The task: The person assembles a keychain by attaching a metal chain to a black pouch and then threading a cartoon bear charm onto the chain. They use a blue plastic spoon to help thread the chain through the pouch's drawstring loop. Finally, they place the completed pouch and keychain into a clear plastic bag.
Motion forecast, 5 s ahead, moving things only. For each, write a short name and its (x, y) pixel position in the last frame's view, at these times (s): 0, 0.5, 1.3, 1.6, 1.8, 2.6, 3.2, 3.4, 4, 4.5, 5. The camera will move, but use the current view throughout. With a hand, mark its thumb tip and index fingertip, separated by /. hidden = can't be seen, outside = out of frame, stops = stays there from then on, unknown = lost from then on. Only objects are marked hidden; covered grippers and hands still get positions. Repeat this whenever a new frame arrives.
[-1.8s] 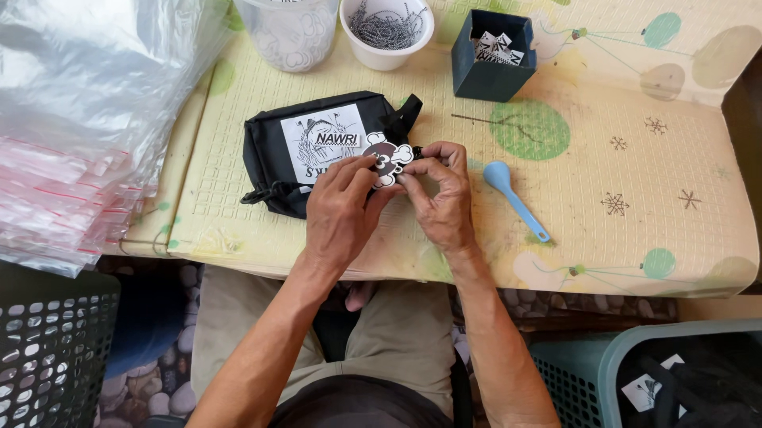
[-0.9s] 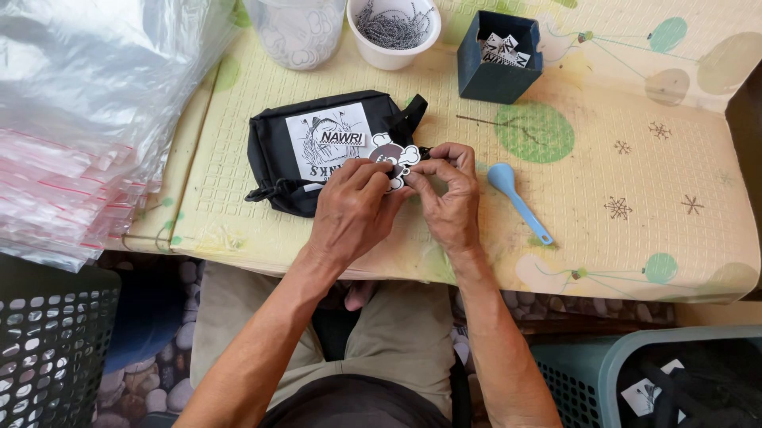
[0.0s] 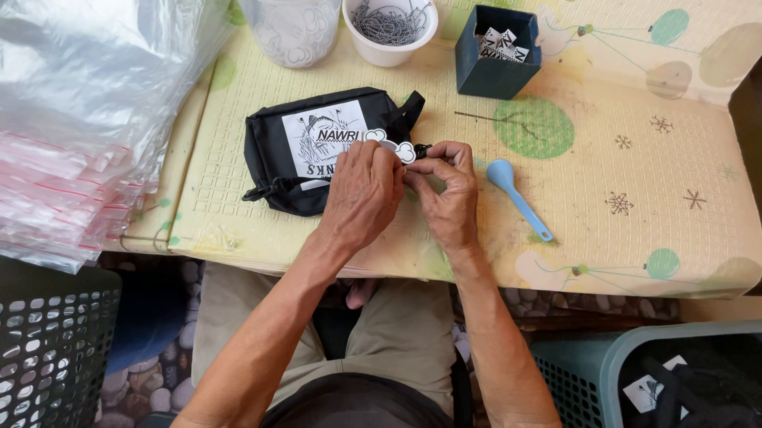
right hand: (403, 171)/(407, 168) (441, 164)/(436, 153) (410, 181)/(412, 173) (410, 184)/(422, 180) (405, 185)/(417, 171) (404, 185)/(413, 177) (409, 184)/(416, 180) (423, 180)/(415, 174) (416, 183)/(419, 191) (420, 191)/(424, 198) (408, 176)/(403, 173)

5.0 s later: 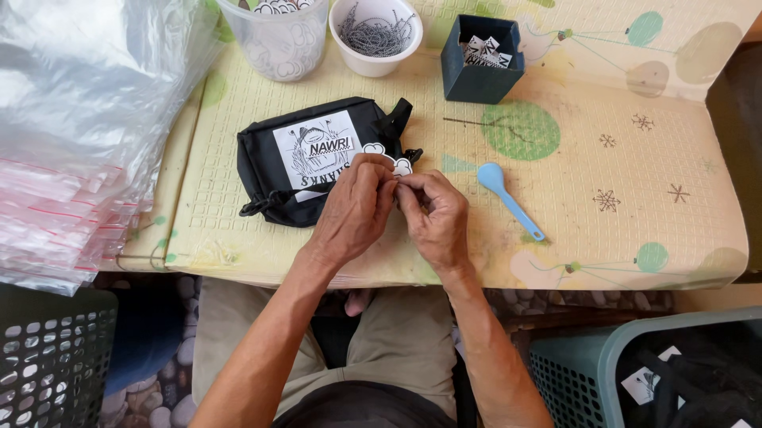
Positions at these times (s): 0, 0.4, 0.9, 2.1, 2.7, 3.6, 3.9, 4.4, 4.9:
left hand: (391, 182)/(387, 182) (393, 191)/(389, 166) (391, 191)/(381, 172) (390, 184)/(387, 174) (384, 184)/(390, 168) (388, 184)/(391, 171) (387, 183)/(390, 169) stops
right hand: (401, 184)/(395, 181) (404, 182)/(400, 184) (407, 178)/(399, 181) (409, 178)/(403, 178) (412, 198)/(403, 183) (400, 189)/(397, 184) (403, 186)/(399, 182) (395, 189)/(396, 185) (395, 189)/(400, 181)

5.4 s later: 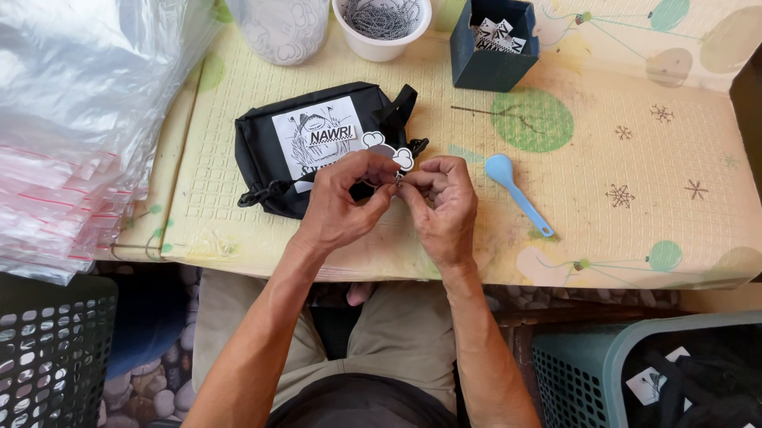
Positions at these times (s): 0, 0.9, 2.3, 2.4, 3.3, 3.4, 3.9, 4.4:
thin metal chain: (399, 177) (401, 178) (401, 167) (400, 167) (416, 170) (422, 169) (415, 181) (418, 182)
left hand: (394, 185)/(397, 172) (395, 181)/(396, 157) (383, 168)/(376, 162) (382, 167)/(371, 164) (406, 187)/(400, 159) (413, 196)/(404, 160) (394, 184)/(398, 176) (408, 181)/(413, 180)
right hand: (398, 181)/(423, 167) (400, 183)/(424, 169) (404, 175)/(406, 157) (399, 178)/(405, 161) (421, 175)/(420, 181) (423, 173)/(424, 177) (423, 185)/(430, 193) (419, 191)/(427, 197)

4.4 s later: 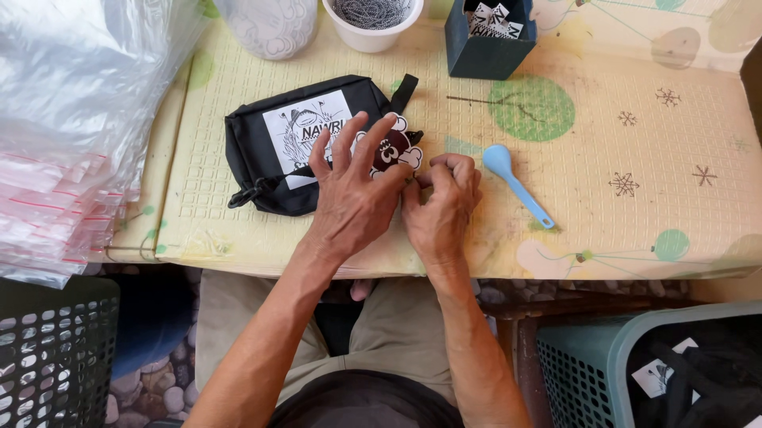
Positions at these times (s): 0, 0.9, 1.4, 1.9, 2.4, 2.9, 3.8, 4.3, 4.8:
cartoon skull charm: (392, 149) (401, 141) (397, 143) (373, 143) (369, 146) (369, 145) (367, 198) (365, 196) (362, 169)
thin metal chain: (413, 176) (416, 166) (414, 167) (415, 164) (415, 172) (416, 167) (394, 145) (382, 134) hidden
left hand: (401, 175)/(406, 174) (394, 167)/(402, 173) (387, 163)/(373, 141) (354, 155)/(350, 107) (350, 159)/(347, 134) (355, 158)/(350, 122) (399, 235)/(361, 133) (384, 225)/(357, 140) (349, 193)/(337, 126)
right hand: (414, 185)/(422, 191) (422, 176)/(427, 182) (422, 173)/(426, 180) (416, 174)/(421, 181) (423, 178)/(428, 186) (423, 172)/(425, 179) (395, 152)/(402, 157) (383, 142)/(390, 148) (360, 215)/(388, 150)

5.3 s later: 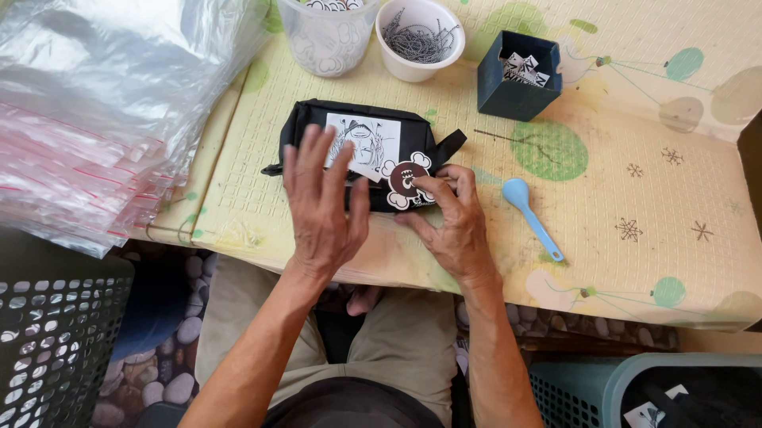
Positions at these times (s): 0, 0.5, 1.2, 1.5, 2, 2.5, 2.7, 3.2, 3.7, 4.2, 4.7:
black pouch with white card: (361, 157) (387, 175) (386, 175) (385, 175) (384, 178) (386, 176) (385, 176) (388, 179) (437, 197) (443, 199) (443, 199)
cartoon skull charm: (408, 180) (433, 213) (431, 210) (431, 210) (417, 217) (406, 223) (405, 221) (413, 227) (488, 239) (496, 239) (496, 239)
small NAWRI label: (366, 171) (366, 171) (394, 165) (401, 166) (391, 165) (391, 165) (391, 165) (391, 165) (391, 165) (391, 165) hidden
clear plastic zip bag: hidden hidden hidden hidden hidden hidden hidden (114, 175) (270, 181) (293, 176) (303, 160)
left hand: (362, 179)/(353, 143) (335, 197)/(348, 177) (375, 156)/(387, 167) (389, 149)/(401, 159) (331, 158)/(334, 146) (54, 163)/(102, 123) (30, 166)/(98, 137) (232, 150)/(215, 157) (359, 139)/(347, 152) (366, 135)/(363, 127) (390, 137)/(376, 121)
right hand: (397, 214)/(416, 182) (433, 237)/(438, 214) (430, 235)/(438, 207) (430, 235)/(436, 208) (430, 239)/(436, 211) (432, 239)/(436, 211) (432, 238)/(435, 211) (453, 243)/(439, 216) (523, 256)/(500, 231) (532, 247)/(540, 222) (399, 107)/(419, 111)

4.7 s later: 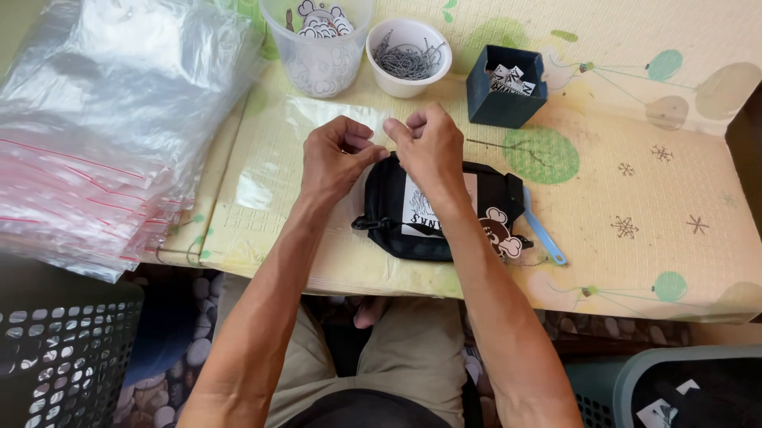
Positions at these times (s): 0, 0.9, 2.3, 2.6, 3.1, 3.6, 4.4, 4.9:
black pouch with white card: (438, 208) (436, 205) (441, 189) (438, 192) (435, 196) (433, 196) (439, 196) (442, 198)
cartoon skull charm: (497, 234) (497, 234) (476, 245) (477, 244) (474, 250) (471, 248) (483, 239) (483, 239)
clear plastic zip bag: (304, 178) (303, 196) (305, 188) (307, 185) (309, 186) stops
left hand: (385, 151)/(371, 137) (370, 158)/(384, 137) (360, 159)/(387, 138) (365, 169)/(397, 149) (370, 166)/(406, 148) (366, 165)/(401, 149) (377, 163)/(374, 149) (368, 172)/(362, 151)
right hand: (392, 123)/(412, 125) (412, 271)/(428, 195) (425, 236)/(410, 163) (417, 235)/(405, 170) (413, 240)/(401, 177) (410, 234)/(407, 176) (377, 217)/(370, 187) (388, 213)/(384, 180)

